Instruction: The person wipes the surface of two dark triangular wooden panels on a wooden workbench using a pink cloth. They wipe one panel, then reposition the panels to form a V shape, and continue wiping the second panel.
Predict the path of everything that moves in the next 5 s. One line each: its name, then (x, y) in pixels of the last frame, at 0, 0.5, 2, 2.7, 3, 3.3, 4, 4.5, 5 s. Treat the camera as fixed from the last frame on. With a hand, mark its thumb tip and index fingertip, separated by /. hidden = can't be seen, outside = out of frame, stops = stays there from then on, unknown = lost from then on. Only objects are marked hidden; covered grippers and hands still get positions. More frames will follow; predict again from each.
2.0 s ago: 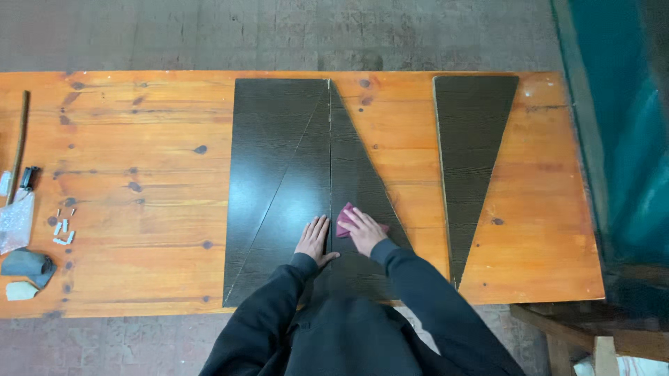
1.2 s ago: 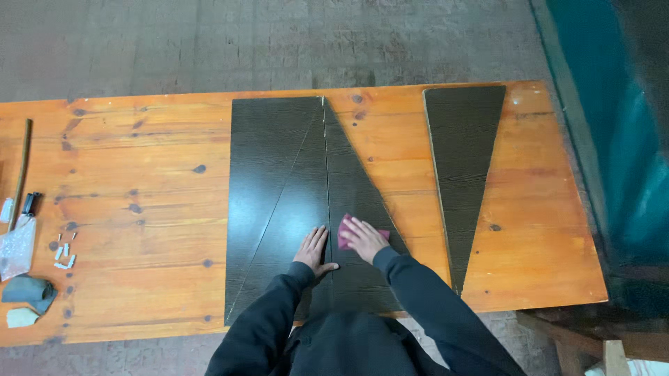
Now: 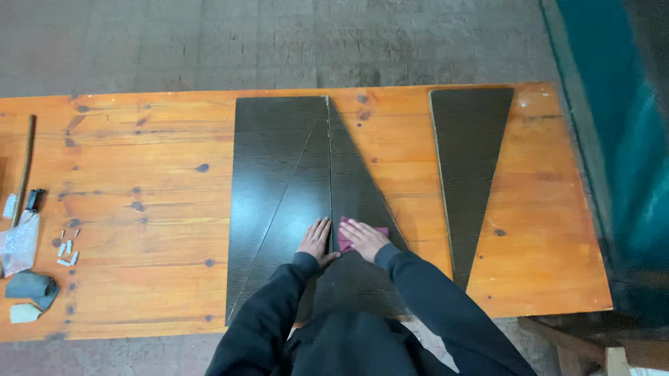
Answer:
pink cloth: (352, 235) (362, 221) (352, 217) (357, 209) (354, 224) (350, 218) (358, 198) (353, 196) (344, 203)
left hand: (342, 257)/(331, 220) (343, 255)/(332, 218) (346, 245)/(336, 214) (345, 243)/(334, 212) (347, 242)/(336, 209) (346, 240)/(336, 205) (339, 230)/(332, 196) stops
right hand: (349, 244)/(337, 227) (359, 232)/(350, 214) (344, 225)/(339, 209) (352, 218)/(346, 200) (350, 233)/(340, 217) (342, 228)/(334, 212) (353, 207)/(350, 189) (349, 206)/(344, 188) (339, 213)/(332, 196)

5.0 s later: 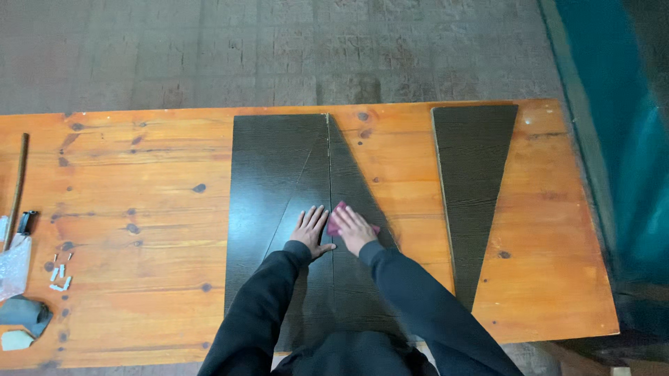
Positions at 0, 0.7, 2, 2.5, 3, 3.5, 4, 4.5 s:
pink cloth: (342, 219) (365, 224) (343, 209) (343, 208) (348, 202) (347, 193) (343, 187) (340, 191)
left hand: (337, 249)/(329, 210) (329, 242)/(332, 208) (332, 231)/(325, 198) (333, 231)/(323, 195) (332, 228)/(324, 192) (330, 224)/(327, 187) (335, 220)/(330, 184) (336, 215)/(328, 176)
right hand: (337, 230)/(330, 212) (363, 233)/(357, 214) (340, 221)/(330, 203) (340, 216)/(325, 203) (347, 214)/(337, 198) (348, 215)/(336, 191) (341, 196)/(331, 183) (338, 204)/(327, 190)

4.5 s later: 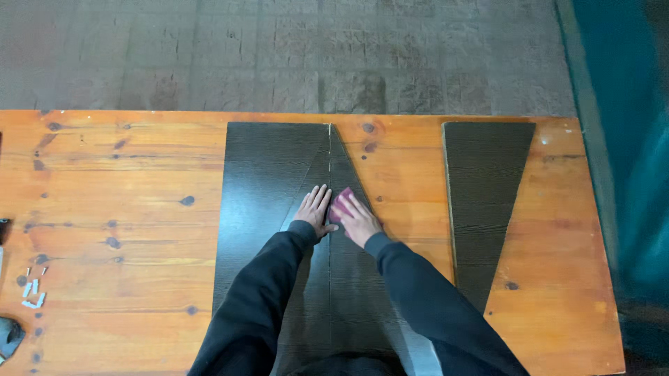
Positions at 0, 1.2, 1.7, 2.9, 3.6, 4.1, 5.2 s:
pink cloth: (343, 207) (346, 173) (350, 168) (348, 162) (350, 151) (347, 158) (356, 195)
left hand: (338, 231)/(331, 190) (343, 219)/(332, 189) (343, 217)/(333, 189) (344, 205)/(335, 179) (343, 203)/(335, 178) (342, 203)/(334, 177) (335, 206)/(333, 180)
right hand: (341, 220)/(329, 206) (344, 185)/(333, 172) (360, 187)/(347, 173) (356, 182)/(337, 157) (345, 161)/(337, 152) (349, 172)/(338, 155) (354, 204)/(348, 187)

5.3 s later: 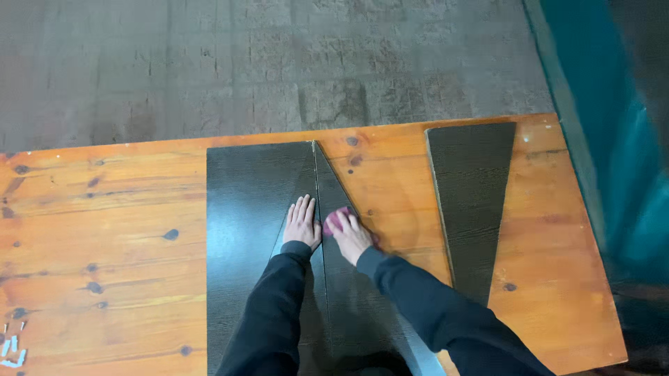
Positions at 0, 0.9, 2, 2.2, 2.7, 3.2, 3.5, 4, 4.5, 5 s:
pink cloth: (338, 222) (336, 202) (340, 256) (338, 244) (331, 290) (352, 334) (382, 341) (412, 352) (463, 332) (467, 329)
left hand: (319, 223)/(315, 198) (314, 217)/(313, 198) (327, 283)/(323, 261) (332, 304)/(328, 280) (330, 343)/(325, 316) (334, 367)/(329, 341) (347, 369)/(338, 342) outside/(371, 348) (437, 362)/(435, 338) (473, 373)/(453, 330)
right hand: (334, 235)/(327, 220) (335, 212)/(327, 195) (337, 267)/(325, 255) (334, 254)/(329, 237) (329, 303)/(320, 287) (353, 349)/(341, 333) (386, 352)/(371, 339) (418, 361)/(403, 346) (473, 343)/(453, 335) (478, 338)/(460, 335)

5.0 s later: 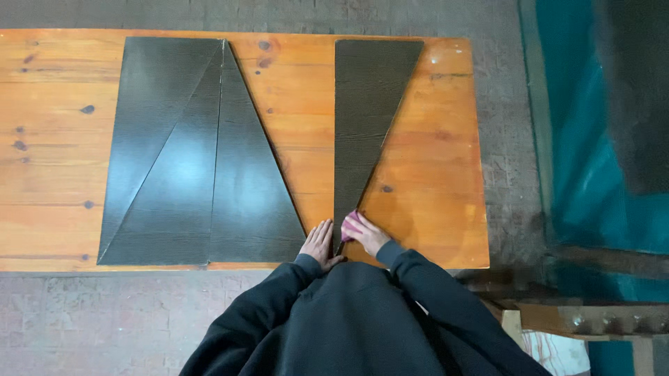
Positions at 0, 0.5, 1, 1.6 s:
pink cloth: (351, 226) (342, 231) (342, 245) (351, 235)
right hand: (362, 236)/(343, 229) (352, 248)/(332, 234) (352, 258)/(335, 251) (363, 246)/(343, 240)

